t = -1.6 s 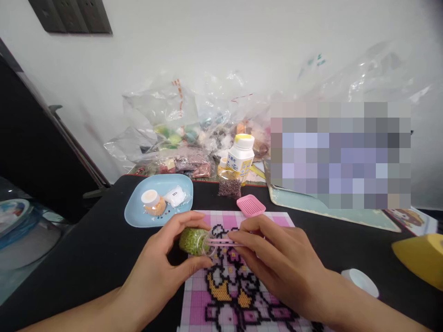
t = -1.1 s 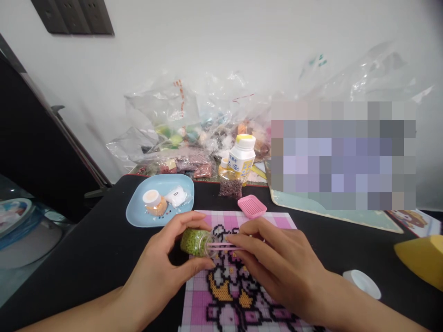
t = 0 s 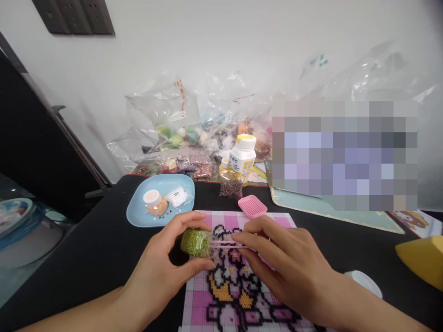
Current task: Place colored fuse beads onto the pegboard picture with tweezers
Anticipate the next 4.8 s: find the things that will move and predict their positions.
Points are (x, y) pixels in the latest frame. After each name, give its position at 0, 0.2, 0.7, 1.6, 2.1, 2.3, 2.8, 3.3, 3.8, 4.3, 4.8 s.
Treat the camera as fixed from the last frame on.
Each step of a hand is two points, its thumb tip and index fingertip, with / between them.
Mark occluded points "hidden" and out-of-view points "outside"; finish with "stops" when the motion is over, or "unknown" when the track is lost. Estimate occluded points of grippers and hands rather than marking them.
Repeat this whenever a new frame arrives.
small clear jar of green beads: (197, 243) (197, 243) (197, 243) (190, 231) (189, 231) (189, 231) (190, 231) (187, 228) stops
pink tweezers: (233, 244) (233, 244) (234, 244) (249, 228) (234, 258) (234, 258) (233, 258) (256, 215) (233, 256) stops
left hand: (214, 255)/(204, 220) (214, 256)/(204, 221) (212, 256)/(203, 219) (200, 234)/(197, 213) (199, 233)/(196, 213) (200, 235)/(196, 214) (200, 235)/(197, 215) (198, 230)/(194, 213) stops
right hand: (247, 249)/(235, 241) (248, 249)/(235, 241) (248, 248)/(234, 241) (261, 233)/(249, 227) (242, 260)/(232, 258) (240, 260)/(231, 259) (240, 260)/(229, 258) (261, 223)/(255, 221) (235, 258)/(234, 258) stops

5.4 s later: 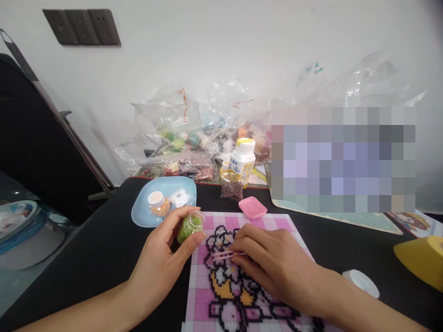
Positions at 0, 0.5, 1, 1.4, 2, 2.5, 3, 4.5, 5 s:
small clear jar of green beads: (190, 227) (191, 227) (189, 227) (190, 226) (191, 227) (190, 228) (202, 243) stops
pink tweezers: (233, 255) (233, 256) (275, 202) (306, 177) (323, 167) (273, 201) (243, 243) (240, 247) (240, 247)
left hand: (202, 229)/(197, 214) (202, 230)/(197, 214) (200, 228)/(196, 213) (201, 228)/(196, 213) (203, 230)/(198, 213) (204, 230)/(201, 215) (216, 255)/(220, 237) (217, 261)/(219, 240) (216, 261)/(219, 241)
right hand: (236, 256)/(234, 257) (236, 257)/(233, 258) (273, 203)/(270, 201) (300, 182)/(303, 180) (319, 170)/(317, 162) (278, 210)/(276, 212) (252, 247)/(241, 241) (253, 253)/(238, 244) (252, 252)/(238, 245)

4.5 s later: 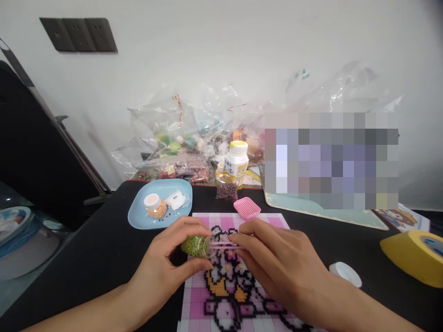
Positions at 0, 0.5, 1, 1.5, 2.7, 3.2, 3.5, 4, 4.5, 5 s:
small clear jar of green beads: (198, 246) (198, 246) (196, 242) (189, 233) (189, 235) (189, 234) (189, 234) (190, 235) (200, 253) (200, 254)
pink tweezers: (233, 245) (233, 245) (234, 241) (252, 235) (238, 268) (238, 267) (238, 267) (241, 256) (235, 254) (234, 256)
left hand: (211, 260)/(213, 239) (211, 260)/(213, 240) (210, 254)/(211, 235) (202, 237)/(200, 224) (203, 232)/(199, 221) (203, 232)/(199, 221) (203, 232)/(199, 221) (205, 238)/(203, 225) (213, 265)/(219, 246) (211, 266)/(219, 246)
right hand: (245, 250)/(231, 243) (244, 250)/(231, 244) (246, 244)/(237, 239) (262, 240)/(253, 237) (247, 269)/(241, 273) (248, 267)/(240, 271) (250, 267)/(240, 269) (252, 261)/(240, 256) (252, 261)/(235, 246) (252, 267)/(235, 249)

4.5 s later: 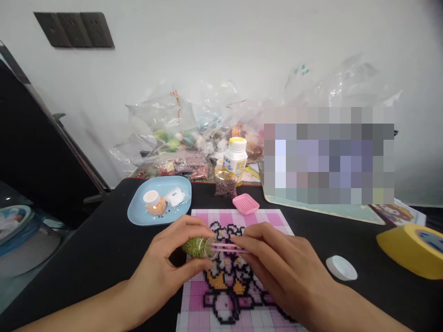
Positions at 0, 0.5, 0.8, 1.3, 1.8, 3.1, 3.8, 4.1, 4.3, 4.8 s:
small clear jar of green beads: (199, 247) (199, 249) (199, 249) (199, 249) (199, 249) (192, 229) stops
pink tweezers: (234, 248) (232, 250) (232, 249) (232, 249) (233, 249) (264, 243) (273, 244) (279, 251) (277, 246) (276, 247)
left hand: (212, 259)/(217, 240) (210, 261)/(217, 240) (211, 260)/(217, 240) (211, 260)/(217, 240) (210, 259)/(217, 241) (202, 235)/(200, 219) (200, 233)/(200, 219) (201, 233)/(202, 220) stops
right hand: (250, 255)/(233, 241) (250, 261)/(233, 244) (250, 260)/(232, 241) (251, 260)/(232, 244) (251, 262)/(232, 243) (280, 248)/(265, 238) (286, 246)/(271, 246) (287, 250)/(275, 255) (286, 247)/(274, 251) (283, 248)/(273, 253)

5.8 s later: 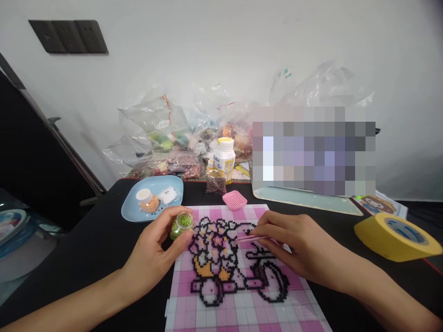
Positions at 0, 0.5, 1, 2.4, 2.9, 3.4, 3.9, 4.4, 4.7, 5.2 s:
small clear jar of green beads: (182, 226) (182, 226) (184, 229) (194, 248) (193, 250) (190, 240) (186, 234) stops
pink tweezers: (257, 237) (256, 238) (256, 235) (223, 250) (221, 251) (241, 234) (258, 235) (259, 240) (259, 240) (257, 246)
left hand: (189, 229)/(191, 217) (189, 230)/(190, 217) (194, 235)/(195, 220) (206, 265)/(208, 238) (205, 265)/(207, 239) (202, 254)/(202, 230) (195, 239)/(197, 220) stops
right hand: (263, 238)/(253, 242) (262, 238)/(253, 243) (263, 237)/(251, 238) (240, 258)/(220, 244) (242, 259)/(220, 246) (256, 239)/(241, 231) (266, 237)/(257, 244) (266, 239)/(256, 248) (268, 241)/(256, 248) (265, 247)/(253, 251)

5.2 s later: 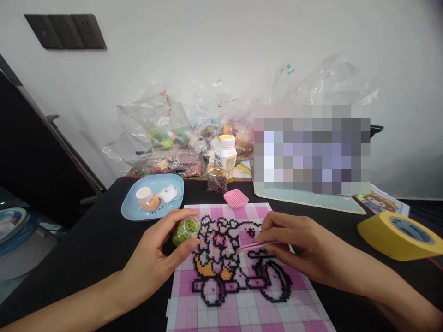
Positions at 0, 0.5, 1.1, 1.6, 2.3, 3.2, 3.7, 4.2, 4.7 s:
small clear jar of green beads: (186, 231) (186, 231) (186, 231) (186, 231) (195, 250) (195, 252) (195, 252) (195, 251) (191, 239)
pink tweezers: (259, 245) (256, 248) (256, 248) (255, 249) (233, 251) (227, 249) (226, 249) (227, 250) (245, 235)
left hand: (194, 238)/(198, 217) (194, 239)/(198, 216) (194, 238)/(198, 216) (194, 238)/(198, 216) (207, 269)/(211, 242) (209, 273)/(213, 242) (209, 273)/(213, 242) (210, 270)/(211, 240) (204, 249)/(202, 228)
right hand: (268, 246)/(255, 250) (266, 248)/(252, 252) (265, 249)/(250, 250) (264, 249)/(251, 251) (249, 255)/(232, 245) (247, 254)/(230, 245) (243, 256)/(227, 244) (243, 255)/(229, 246) (263, 239)/(249, 234)

